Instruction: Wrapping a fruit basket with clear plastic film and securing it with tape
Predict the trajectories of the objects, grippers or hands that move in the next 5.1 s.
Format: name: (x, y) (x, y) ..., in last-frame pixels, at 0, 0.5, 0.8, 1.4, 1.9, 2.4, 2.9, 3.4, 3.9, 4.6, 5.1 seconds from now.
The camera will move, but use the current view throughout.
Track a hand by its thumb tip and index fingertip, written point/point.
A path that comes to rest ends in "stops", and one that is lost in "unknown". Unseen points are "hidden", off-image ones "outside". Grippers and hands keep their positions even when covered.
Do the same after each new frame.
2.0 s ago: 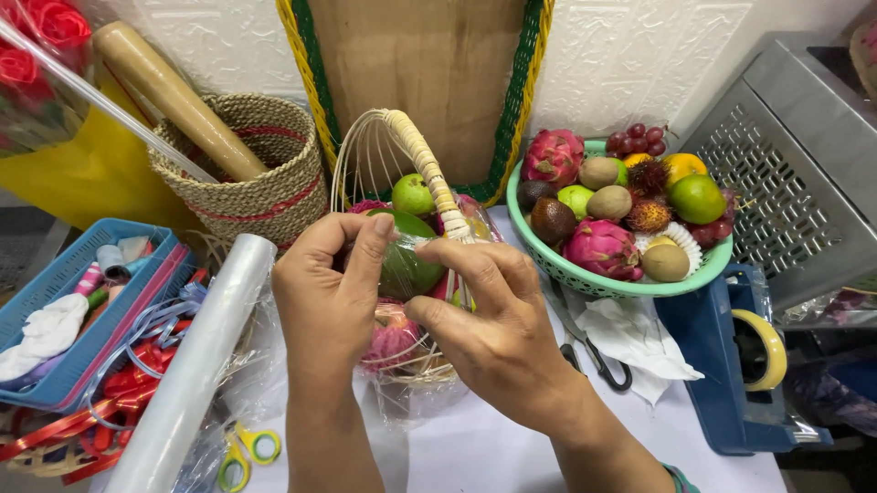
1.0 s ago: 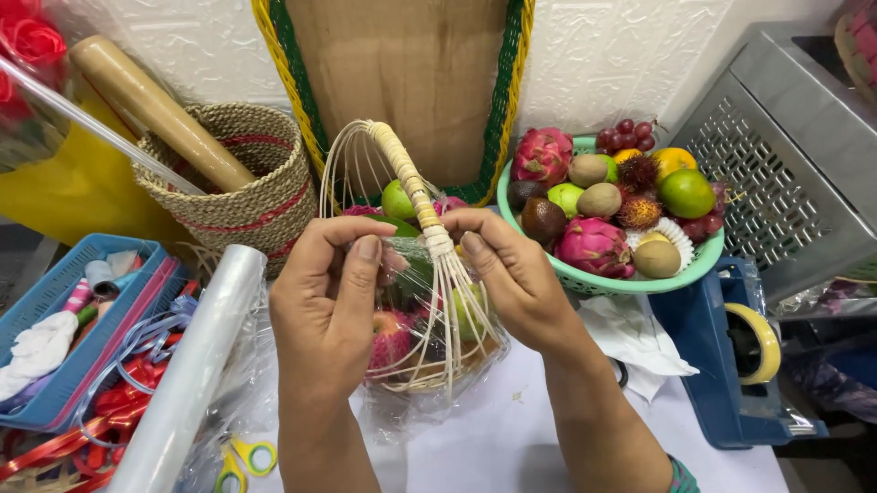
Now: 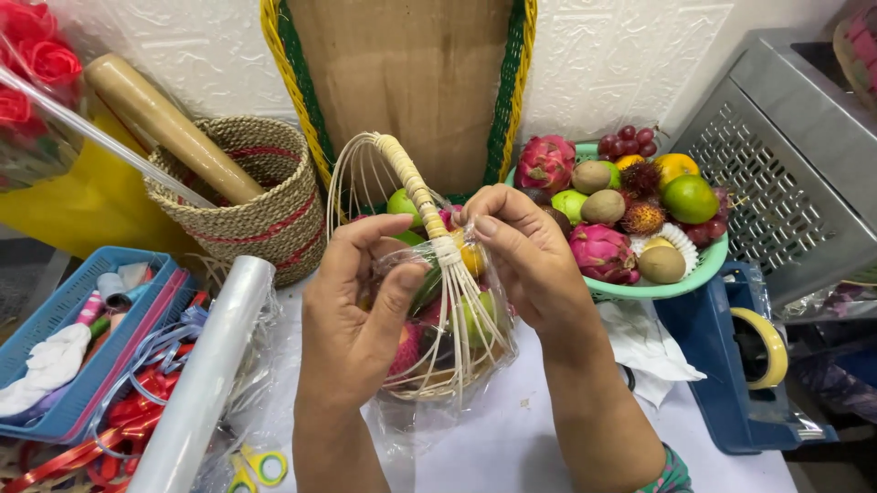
clear plastic film sheet: (441, 331) (449, 325) (446, 326) (437, 329) (438, 325) (434, 325) (442, 322) (442, 319) (442, 306) stops
left hand: (419, 273)/(407, 225) (469, 293)/(416, 205) (455, 292)/(409, 207) (388, 248)/(382, 209) (384, 247)/(380, 204) (393, 251)/(376, 191) (407, 253)/(416, 247) (402, 220)/(411, 224) (379, 222)/(384, 203) (372, 220)/(377, 201) (370, 219)/(377, 204)
right hand: (480, 224)/(475, 228) (461, 199)/(461, 207) (478, 186)/(459, 203) (471, 236)/(457, 238) (483, 241)/(477, 207) (458, 243)/(458, 213) (448, 218)/(458, 189) (454, 213)/(455, 184) (474, 205)/(450, 197) (466, 230)/(442, 225) (470, 224)/(434, 232)

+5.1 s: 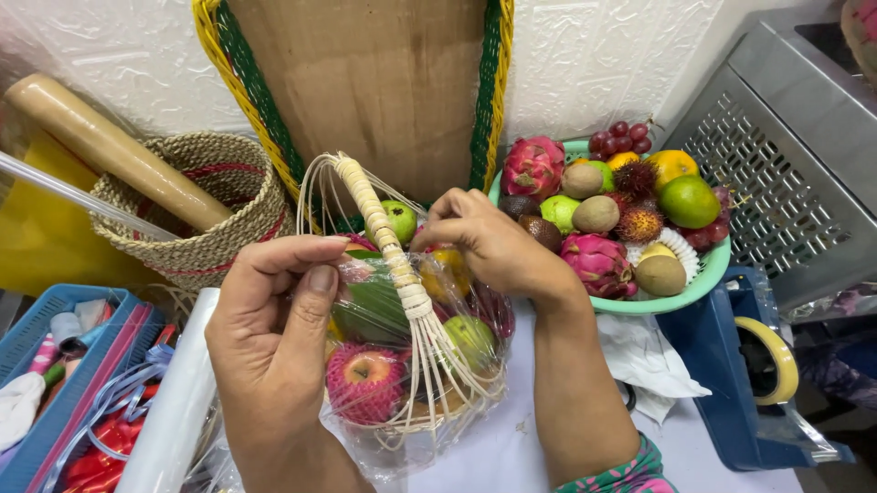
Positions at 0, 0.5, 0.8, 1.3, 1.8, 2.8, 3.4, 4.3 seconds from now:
left hand: (325, 265)/(333, 247) (326, 265)/(335, 248) (325, 266)/(334, 249) (335, 263)/(343, 244) (343, 256)/(351, 239) (351, 246)/(359, 249) (345, 246)/(356, 243) (418, 285)/(378, 225)
right hand: (452, 242)/(412, 254) (445, 241)/(424, 250) (451, 235)/(432, 243) (460, 214)/(453, 214) (465, 209)/(459, 210) (470, 201)/(457, 198) (412, 247)/(412, 258) (435, 236)/(425, 222)

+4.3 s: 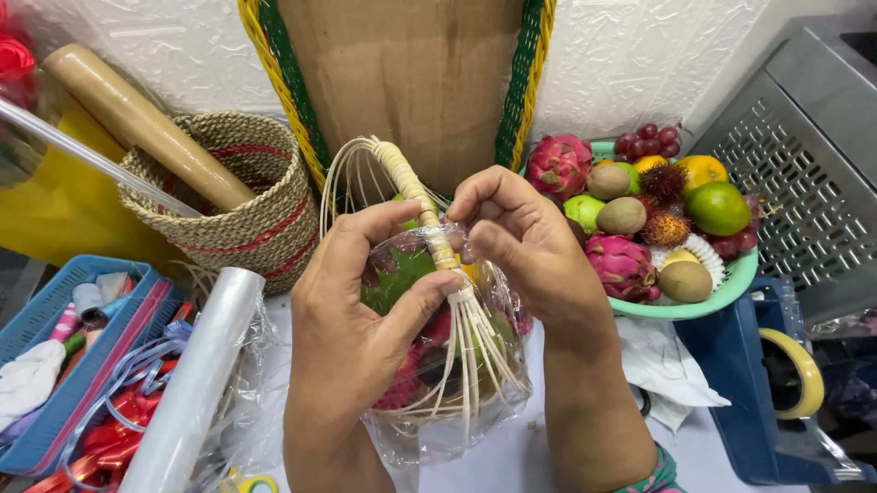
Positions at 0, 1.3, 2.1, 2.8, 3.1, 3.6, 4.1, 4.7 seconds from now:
clear plastic film sheet: (449, 342) (420, 341) (425, 345) (417, 346) (418, 345) (415, 347) (423, 345) (423, 345)
left hand: (452, 274)/(415, 212) (325, 260)/(344, 207) (375, 265)/(377, 211) (346, 224)/(353, 206) (327, 218)/(331, 204) (323, 235)/(356, 237) (354, 227)/(371, 227) (365, 257)/(379, 224)
right hand: (473, 225)/(460, 212) (457, 211)/(457, 204) (448, 221)/(448, 210) (429, 264)/(426, 213) (427, 265)/(418, 220) (433, 264)/(427, 218) (434, 269)/(429, 219) (463, 250)/(443, 194)

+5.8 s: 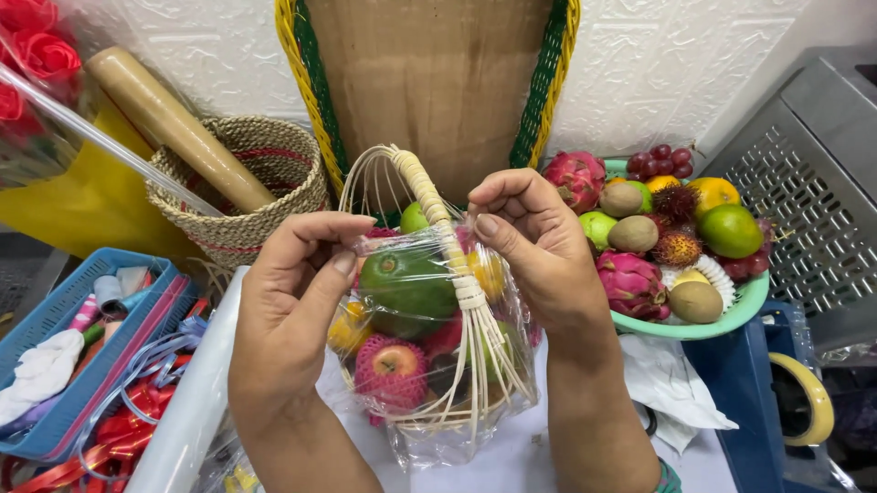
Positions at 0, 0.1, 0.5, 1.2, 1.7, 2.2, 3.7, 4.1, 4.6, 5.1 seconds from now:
clear plastic film sheet: (433, 340) (432, 339) (438, 337) (437, 331) (456, 331) stops
left hand: (350, 251)/(364, 225) (353, 248)/(367, 224) (383, 226)/(393, 222) (357, 220)/(374, 231) (431, 240)/(420, 226) (410, 230)/(415, 233) (414, 243)/(419, 181) (420, 250)/(425, 180) (416, 253)/(426, 178) (422, 251)/(432, 175)
right hand: (481, 220)/(483, 196) (479, 225)/(482, 196) (474, 214)/(473, 194) (480, 208)/(479, 213) (485, 201)/(487, 203) (485, 200)/(485, 199) (473, 207)/(475, 191) (486, 206)/(471, 189) (486, 214)/(476, 186) (464, 194)/(461, 162)

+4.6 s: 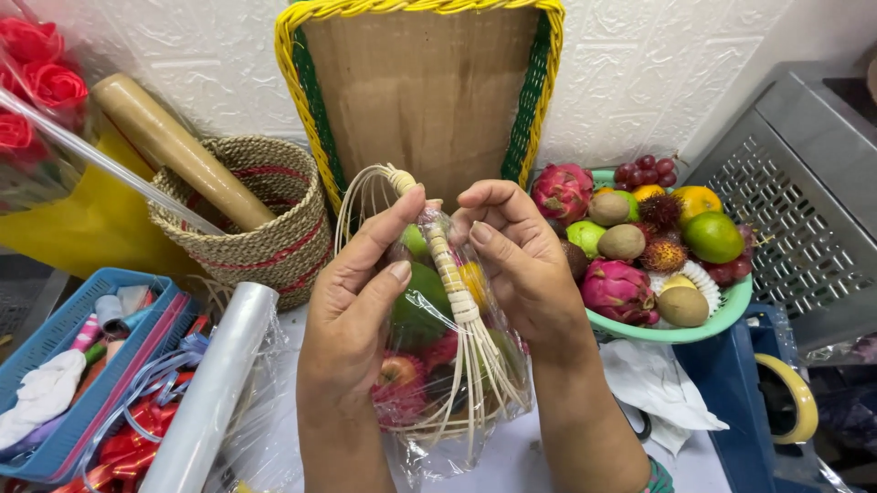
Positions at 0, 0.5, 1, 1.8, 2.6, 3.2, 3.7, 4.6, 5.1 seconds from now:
left hand: (412, 268)/(419, 197) (417, 265)/(425, 194) (405, 248)/(407, 230) (369, 255)/(371, 214) (383, 266)/(388, 198) (390, 249)/(396, 256) (369, 261)/(370, 236) (378, 267)/(398, 208) (374, 253)/(373, 190)
right hand: (477, 230)/(467, 203) (456, 211)/(452, 180) (458, 201)/(457, 171) (458, 224)/(454, 198) (468, 213)/(457, 188) (457, 211)/(459, 183) (457, 208)/(457, 182) (470, 228)/(462, 194) (472, 226)/(460, 181)

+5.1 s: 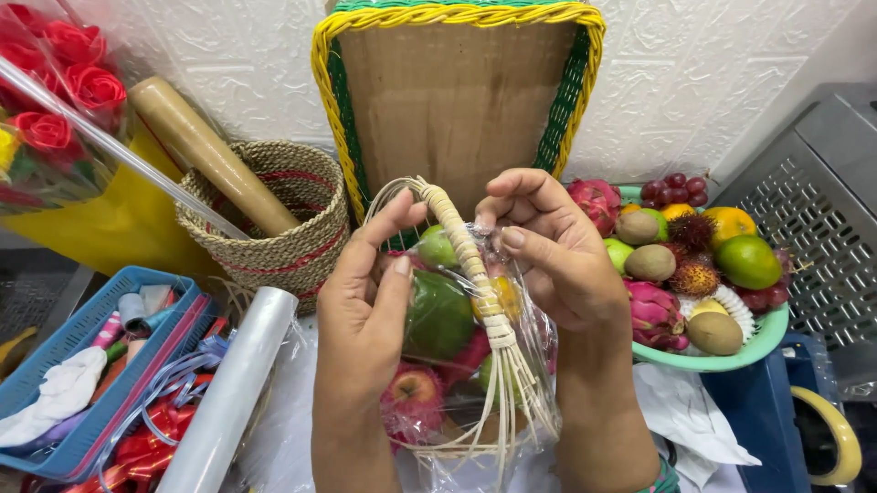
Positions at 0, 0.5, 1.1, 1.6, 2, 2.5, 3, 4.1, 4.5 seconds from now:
left hand: (405, 261)/(406, 198) (389, 248)/(399, 248) (378, 255)/(390, 254) (378, 256)/(389, 254) (379, 257)/(388, 254) (392, 254)/(406, 239) (395, 249)/(406, 218) (400, 248)/(412, 212) (429, 254)/(427, 208)
right hand: (507, 238)/(495, 191) (494, 227)/(497, 194) (493, 223)/(468, 234) (499, 234)/(475, 238) (529, 247)/(496, 246) (509, 243)/(509, 246) (535, 247)/(524, 250) (527, 244)/(528, 247) (528, 250)/(523, 251)

